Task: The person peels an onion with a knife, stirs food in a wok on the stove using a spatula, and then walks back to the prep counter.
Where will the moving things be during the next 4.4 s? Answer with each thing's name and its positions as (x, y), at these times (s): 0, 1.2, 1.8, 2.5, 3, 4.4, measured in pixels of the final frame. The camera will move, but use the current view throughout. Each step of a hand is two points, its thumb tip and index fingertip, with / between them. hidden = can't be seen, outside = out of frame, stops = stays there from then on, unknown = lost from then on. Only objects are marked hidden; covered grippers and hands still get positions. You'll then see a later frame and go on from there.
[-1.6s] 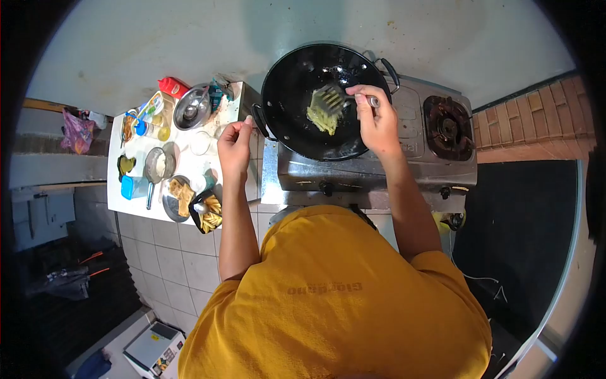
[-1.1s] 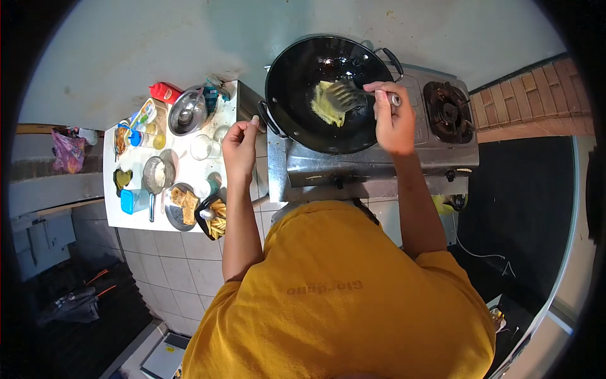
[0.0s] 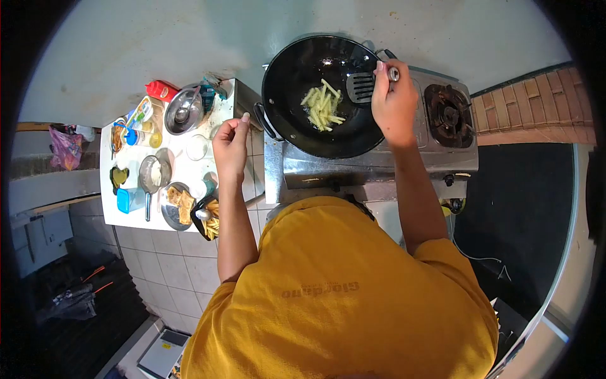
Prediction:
slotted spatula: (369, 83) (353, 82) (353, 67) (355, 79) (365, 70) (370, 72)
left hand: (245, 118)/(248, 125) (241, 122)/(245, 128) (239, 127)/(242, 134) (242, 132)/(246, 140) (243, 141)/(245, 147) (262, 156)/(264, 162)
right hand: (380, 67)/(383, 67) (370, 78)/(371, 76) (368, 65)/(368, 62) (369, 79)/(369, 77) (381, 72)/(380, 68) (387, 73)/(385, 69)

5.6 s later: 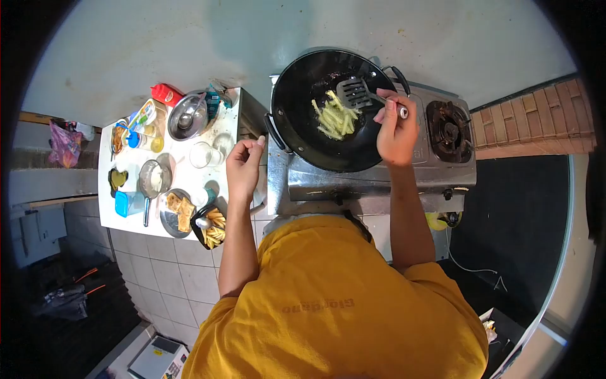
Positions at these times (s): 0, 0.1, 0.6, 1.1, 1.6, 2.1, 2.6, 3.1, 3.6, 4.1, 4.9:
slotted spatula: (366, 96) (372, 101) (386, 90) (352, 92) (351, 102) (354, 106) (351, 117) (375, 90) (352, 108) (374, 90) (364, 93)
bunch of pale potato strips: (336, 117) (334, 115) (335, 128) (335, 128) (332, 125) (330, 129) (328, 126) (330, 121) (330, 123) (334, 119) (337, 115)
left hand: (261, 142)/(262, 148) (261, 141)/(262, 147) (262, 139)/(263, 146) (255, 148)/(257, 155) (257, 159)/(259, 165) (260, 164)/(262, 170) (254, 158)/(256, 165) (257, 146)/(258, 151) (260, 138)/(262, 143) stops
right hand: (389, 103)/(388, 96) (392, 103)/(391, 97) (408, 95)/(407, 91) (381, 92)/(379, 88) (379, 106)/(378, 101) (390, 103)/(390, 97) (388, 107)/(386, 102) (404, 88)/(402, 82) (396, 109)/(394, 101) (397, 98)/(396, 91) (388, 104)/(387, 98)

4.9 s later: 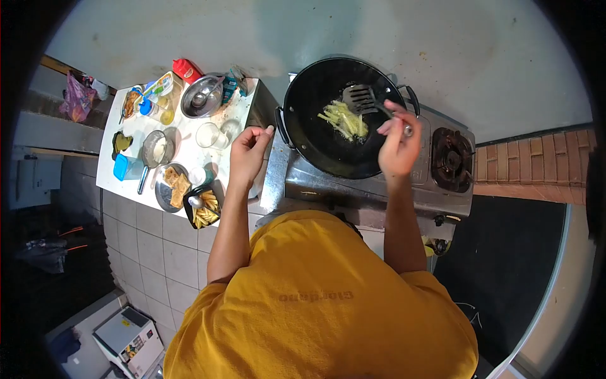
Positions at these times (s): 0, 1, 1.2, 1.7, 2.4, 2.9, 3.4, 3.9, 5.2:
slotted spatula: (374, 104) (359, 141) (364, 134) (366, 110) (360, 122) (385, 108) (359, 116) (371, 130) (287, 246)
bunch of pale potato strips: (345, 120) (336, 121) (334, 125) (335, 125) (340, 126) (343, 126) (336, 135) (337, 126) (285, 185)
left hand: (270, 130)/(269, 137) (271, 138)/(270, 146) (269, 139)/(268, 148) (261, 147)/(261, 156) (267, 162)/(268, 169) (270, 154)/(270, 160) (259, 146)/(260, 151) (265, 137)/(264, 146) (164, 293)/(168, 295)
right hand: (394, 118)/(395, 113) (413, 148)/(411, 145) (400, 144)/(400, 139) (404, 117)/(404, 110) (393, 125)/(391, 118) (409, 116)/(408, 111) (403, 116)/(398, 109) (404, 144)/(400, 142) (298, 247)/(304, 243)

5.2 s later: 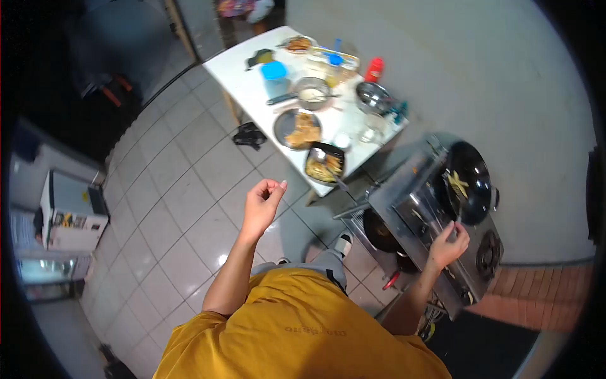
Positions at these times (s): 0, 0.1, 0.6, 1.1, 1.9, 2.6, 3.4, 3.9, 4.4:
left hand: (285, 184)/(283, 191) (243, 189)/(242, 197) (115, 225)/(119, 230) (104, 326)/(108, 326) outside outside unknown
right hand: (450, 223)/(455, 223) (426, 207)/(431, 208) (181, 138)/(182, 136) (80, 256)/(80, 253) (100, 367)/(101, 369) outside unknown

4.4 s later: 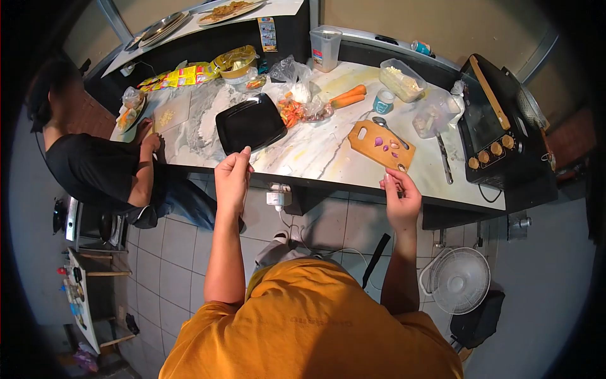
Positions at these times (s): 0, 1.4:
left hand: (247, 148)/(249, 170) (188, 46)/(191, 57)
right hand: (388, 178)/(387, 171) (323, 120)/(325, 116)

